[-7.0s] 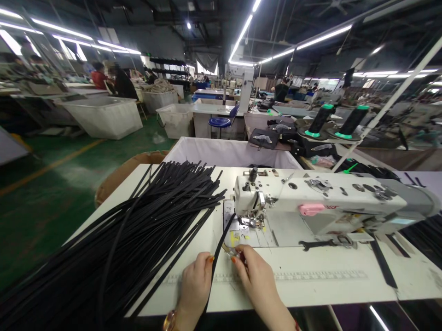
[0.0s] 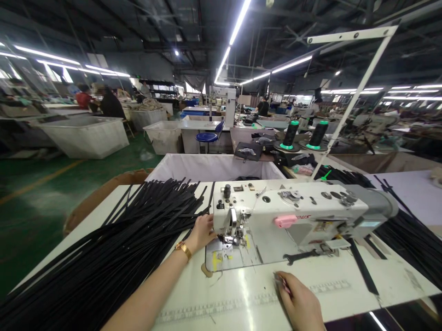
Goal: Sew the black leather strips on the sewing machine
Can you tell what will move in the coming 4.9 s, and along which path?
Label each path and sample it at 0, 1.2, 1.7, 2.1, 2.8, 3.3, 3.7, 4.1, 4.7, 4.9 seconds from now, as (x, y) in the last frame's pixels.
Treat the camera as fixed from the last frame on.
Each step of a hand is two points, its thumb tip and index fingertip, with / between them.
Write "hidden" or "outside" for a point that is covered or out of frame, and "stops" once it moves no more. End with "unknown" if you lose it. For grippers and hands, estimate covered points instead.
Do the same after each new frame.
pink thread snips: (284, 285) (280, 280) (261, 270) (277, 277) stops
right hand: (283, 284)/(278, 277) (287, 287)/(279, 278) (278, 287)/(281, 278) outside outside outside outside outside outside outside

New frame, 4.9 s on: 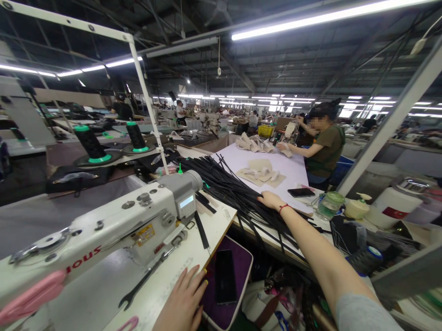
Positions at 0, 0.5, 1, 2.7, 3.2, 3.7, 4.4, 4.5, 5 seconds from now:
bundle of black leather strips: hidden hidden hidden hidden hidden hidden (249, 196) (246, 198) (245, 204)
right hand: (258, 200)/(261, 199) (259, 212)/(262, 210) (260, 195)/(263, 195) (258, 200)/(261, 201) (246, 219)/(249, 221) unknown

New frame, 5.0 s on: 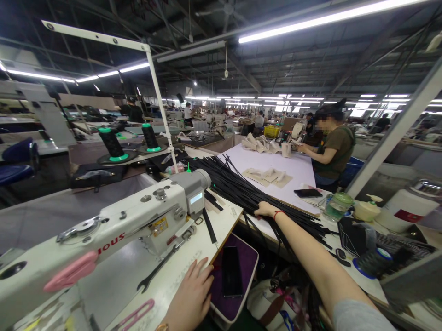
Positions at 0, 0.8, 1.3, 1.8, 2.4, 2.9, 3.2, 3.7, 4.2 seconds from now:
bundle of black leather strips: (251, 202) (253, 196) (223, 232) (194, 268) (148, 286) (134, 304) (123, 316) (131, 297) (134, 307)
left hand: (204, 293)/(217, 280) (204, 295)/(216, 281) (215, 225)/(230, 223) (182, 330)/(192, 315) outside outside outside outside outside
right hand: (254, 213)/(257, 214) (254, 196)/(258, 198) (213, 210)/(214, 207) (206, 209)/(204, 212) (199, 230)/(200, 226) (190, 304)/(187, 303) outside (130, 329)/(119, 324) outside

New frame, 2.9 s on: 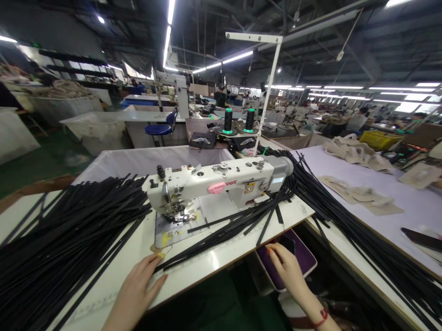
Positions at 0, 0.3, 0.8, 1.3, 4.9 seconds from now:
bundle of black leather strips: (233, 227) (230, 228) (234, 222) (236, 227) (256, 213)
left hand: (164, 275)/(163, 258) (161, 275)/(162, 258) (164, 264)/(169, 257) (151, 272)/(159, 266) (148, 233)/(153, 237)
right hand: (271, 251)/(266, 249) (224, 240)/(225, 246) (231, 239)/(226, 232) (231, 249)/(227, 249) unknown

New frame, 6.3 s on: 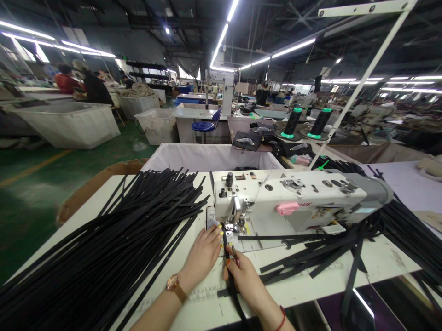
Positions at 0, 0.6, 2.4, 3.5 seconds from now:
pink thread snips: (234, 254) (235, 253) (240, 256) (222, 227)
black leather strip: (228, 260) (228, 260) (230, 262) (215, 241)
left hand: (217, 244)/(225, 234) (218, 245)/(226, 236) (206, 222)/(207, 225) (207, 228)/(206, 235)
right hand: (229, 260)/(222, 254) (230, 260)/(224, 250) (243, 263)/(239, 260) (225, 235)/(220, 231)

